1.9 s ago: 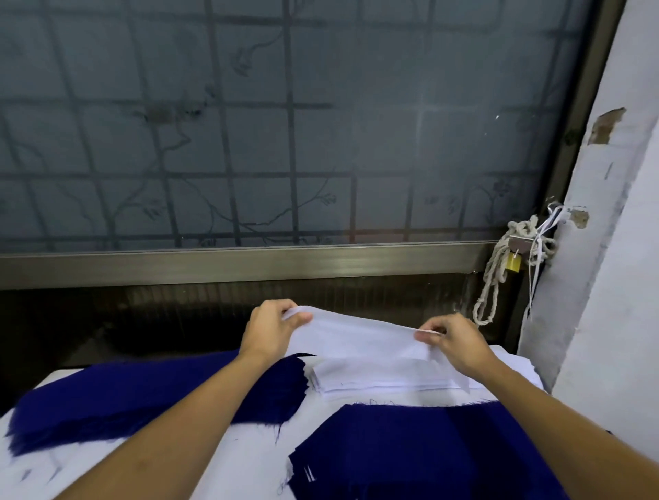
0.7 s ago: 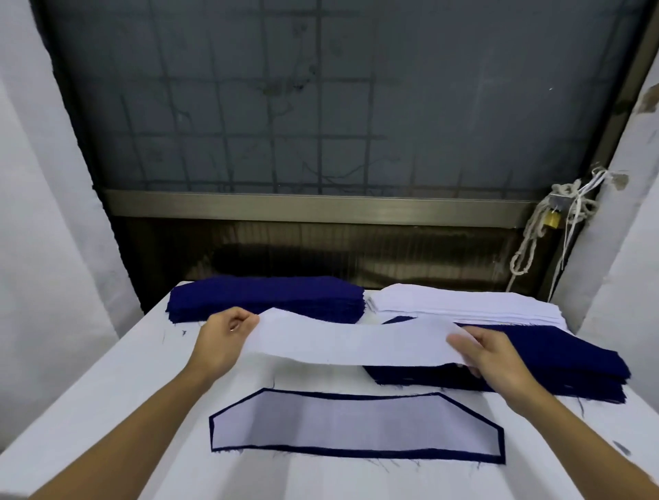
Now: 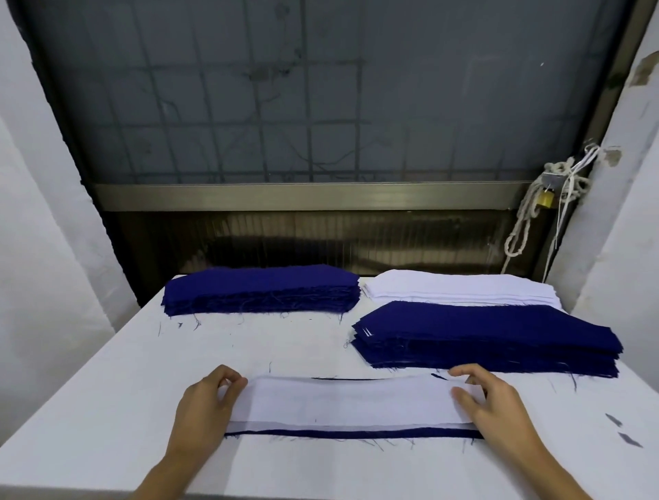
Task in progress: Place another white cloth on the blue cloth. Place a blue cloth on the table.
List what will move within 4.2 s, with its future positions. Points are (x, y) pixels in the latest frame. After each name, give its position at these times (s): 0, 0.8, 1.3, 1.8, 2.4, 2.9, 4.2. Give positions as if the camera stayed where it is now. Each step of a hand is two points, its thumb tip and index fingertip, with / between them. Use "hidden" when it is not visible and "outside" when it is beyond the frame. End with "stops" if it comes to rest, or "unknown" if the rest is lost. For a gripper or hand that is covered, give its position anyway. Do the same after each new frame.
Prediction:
blue cloth piece: hidden hidden hidden hidden (273, 280) (271, 281) (265, 258)
left hand: (240, 380)/(236, 390) (232, 380)/(237, 386) (228, 387)/(237, 389) (234, 343)/(235, 340) (248, 276)/(240, 274) (252, 278)/(256, 274) (187, 239)/(193, 239)
right hand: (457, 392)/(449, 378) (481, 404)/(450, 394) (474, 392)/(454, 392) (430, 335)/(418, 332) (344, 270)/(336, 270) (298, 268)/(294, 255) (343, 247)/(337, 249)

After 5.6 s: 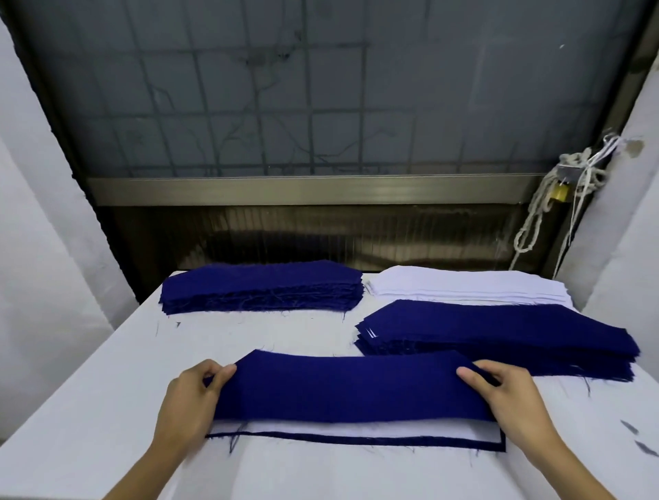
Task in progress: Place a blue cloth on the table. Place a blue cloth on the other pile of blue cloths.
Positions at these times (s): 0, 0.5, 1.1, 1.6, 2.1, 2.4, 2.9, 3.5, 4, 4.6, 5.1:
blue cloth piece: (352, 389) (351, 411) (349, 410) (396, 358) (479, 309) (476, 324) (476, 325) (488, 321) stops
blue cloth piece: (264, 276) (264, 276) (264, 276) (264, 276) (264, 276) (264, 276) (264, 276) (264, 276) (264, 276) (283, 271) (284, 263)
left hand: (230, 365)/(227, 387) (230, 383)/(222, 402) (240, 391)/(234, 405) (275, 335)/(281, 327) (380, 272)/(395, 278) (376, 297)/(390, 302) (368, 313)/(385, 313) (339, 282)/(338, 280) (282, 269)/(282, 263) (283, 273)/(285, 271) (295, 276)/(291, 260)
right hand: (458, 369)/(456, 371) (463, 392)/(462, 381) (457, 397)/(464, 396) (535, 355)/(521, 351) (623, 317)/(588, 308) (627, 329)/(591, 321) (622, 330)/(587, 322) (499, 284)/(503, 287) (357, 266)/(362, 278) (307, 268)/(308, 252) (299, 264)/(301, 263)

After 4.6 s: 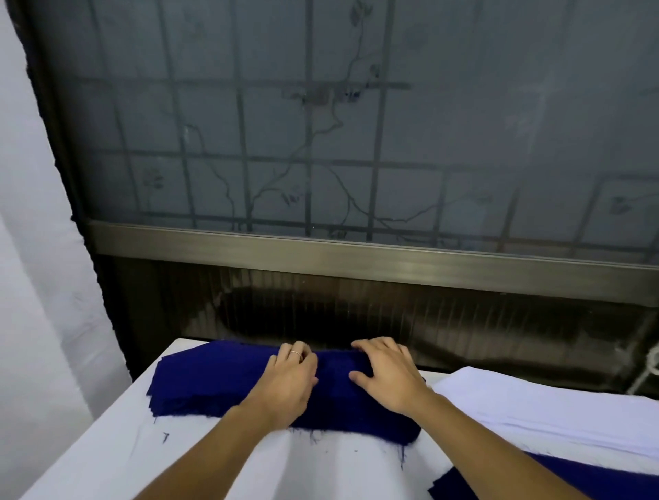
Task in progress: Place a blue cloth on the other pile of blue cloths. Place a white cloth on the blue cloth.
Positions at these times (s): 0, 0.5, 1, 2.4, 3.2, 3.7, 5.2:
blue cloth piece: (319, 376) (322, 367) (318, 374) outside outside outside outside
white cloth piece: (561, 407) (561, 407) (561, 407) (561, 407) (561, 407) (561, 407) (598, 415)
left hand: (316, 370)/(317, 365) (334, 381)/(329, 354) (271, 363)/(268, 346) outside outside outside (494, 393)/(498, 398)
right hand: (350, 366)/(350, 340) (340, 362)/(341, 358) (379, 366)/(368, 345) outside outside outside (518, 387)/(515, 372)

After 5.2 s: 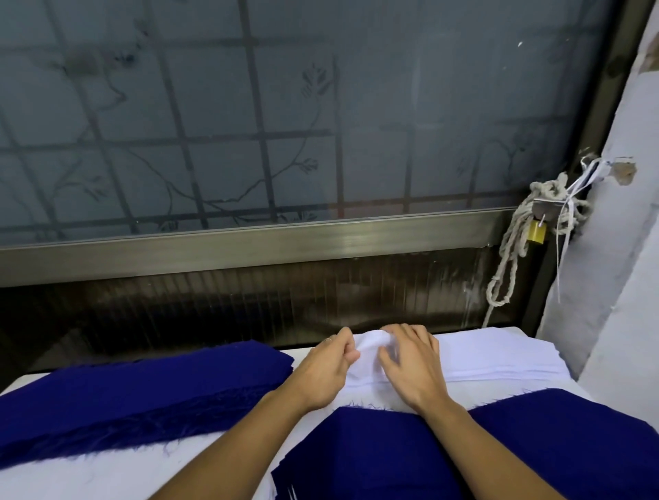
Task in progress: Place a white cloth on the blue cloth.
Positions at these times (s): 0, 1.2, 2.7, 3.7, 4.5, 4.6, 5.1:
white cloth piece: (448, 354) (450, 356) outside outside outside stops
left hand: (355, 356)/(353, 362) (366, 325)/(363, 325) (7, 499)/outside outside outside outside (206, 428)/(199, 426)
right hand: (381, 345)/(380, 331) (369, 336)/(366, 323) outside outside outside outside (446, 434)/(434, 453)

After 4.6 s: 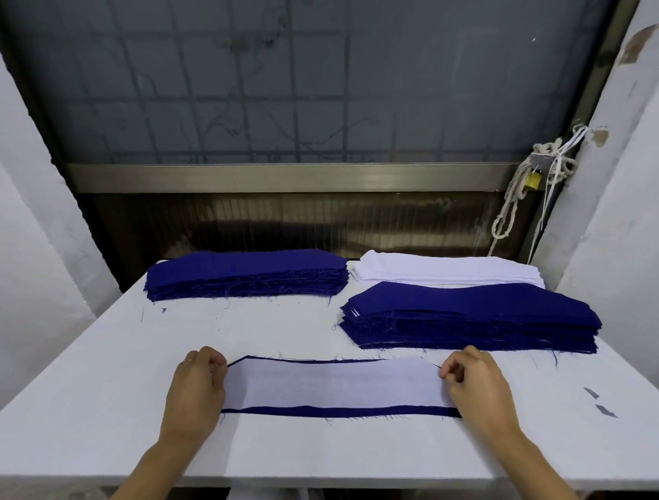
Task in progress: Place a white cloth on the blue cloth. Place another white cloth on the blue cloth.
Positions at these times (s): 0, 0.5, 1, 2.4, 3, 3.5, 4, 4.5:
white cloth piece: (448, 268) (448, 268) (454, 260) (348, 235) (329, 328) (334, 380) (336, 387) (334, 388)
left hand: (214, 372)/(220, 369) (311, 268)/(308, 265) (380, 248)/(368, 246) (252, 213)/(257, 222) (212, 294)/(217, 300) (217, 358)/(219, 365) (221, 369)/(219, 370) (219, 369)/(219, 371)
right hand: (460, 378)/(445, 381) (451, 281)/(443, 287) (404, 257)/(404, 256) (429, 244)/(431, 250) (437, 303)/(441, 326) (437, 357)/(458, 383) (432, 367)/(456, 378) (446, 369)/(454, 373)

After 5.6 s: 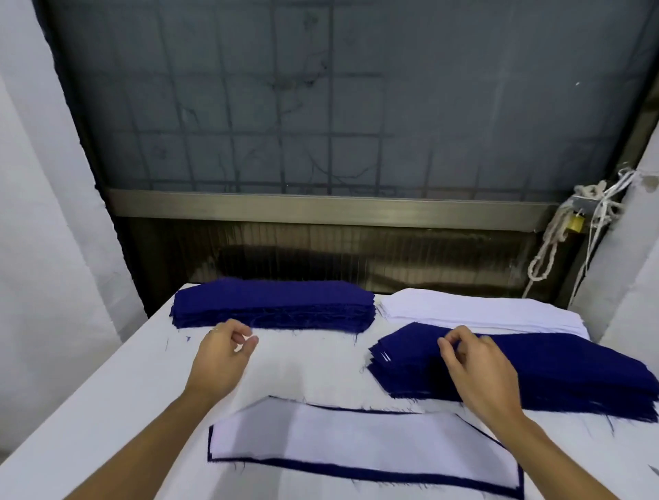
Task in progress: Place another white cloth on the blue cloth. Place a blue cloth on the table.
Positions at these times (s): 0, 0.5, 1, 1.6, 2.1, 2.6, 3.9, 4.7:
blue cloth piece: (273, 294) (273, 294) (288, 290) (293, 287) (292, 280) (318, 288) (358, 440) (358, 440)
left hand: (252, 338)/(250, 335) (263, 289)/(258, 283) (268, 293)/(268, 289) (285, 295)/(287, 286) (258, 272)/(258, 268) (227, 261)/(231, 262) (243, 394)/(233, 411) (250, 404)/(232, 420)
right hand: (442, 341)/(446, 349) (354, 288)/(357, 294) (328, 289)/(331, 282) (316, 282)/(309, 269) (346, 260)/(345, 258) (416, 274)/(413, 275) (471, 415)/(477, 419) (454, 432)/(477, 440)

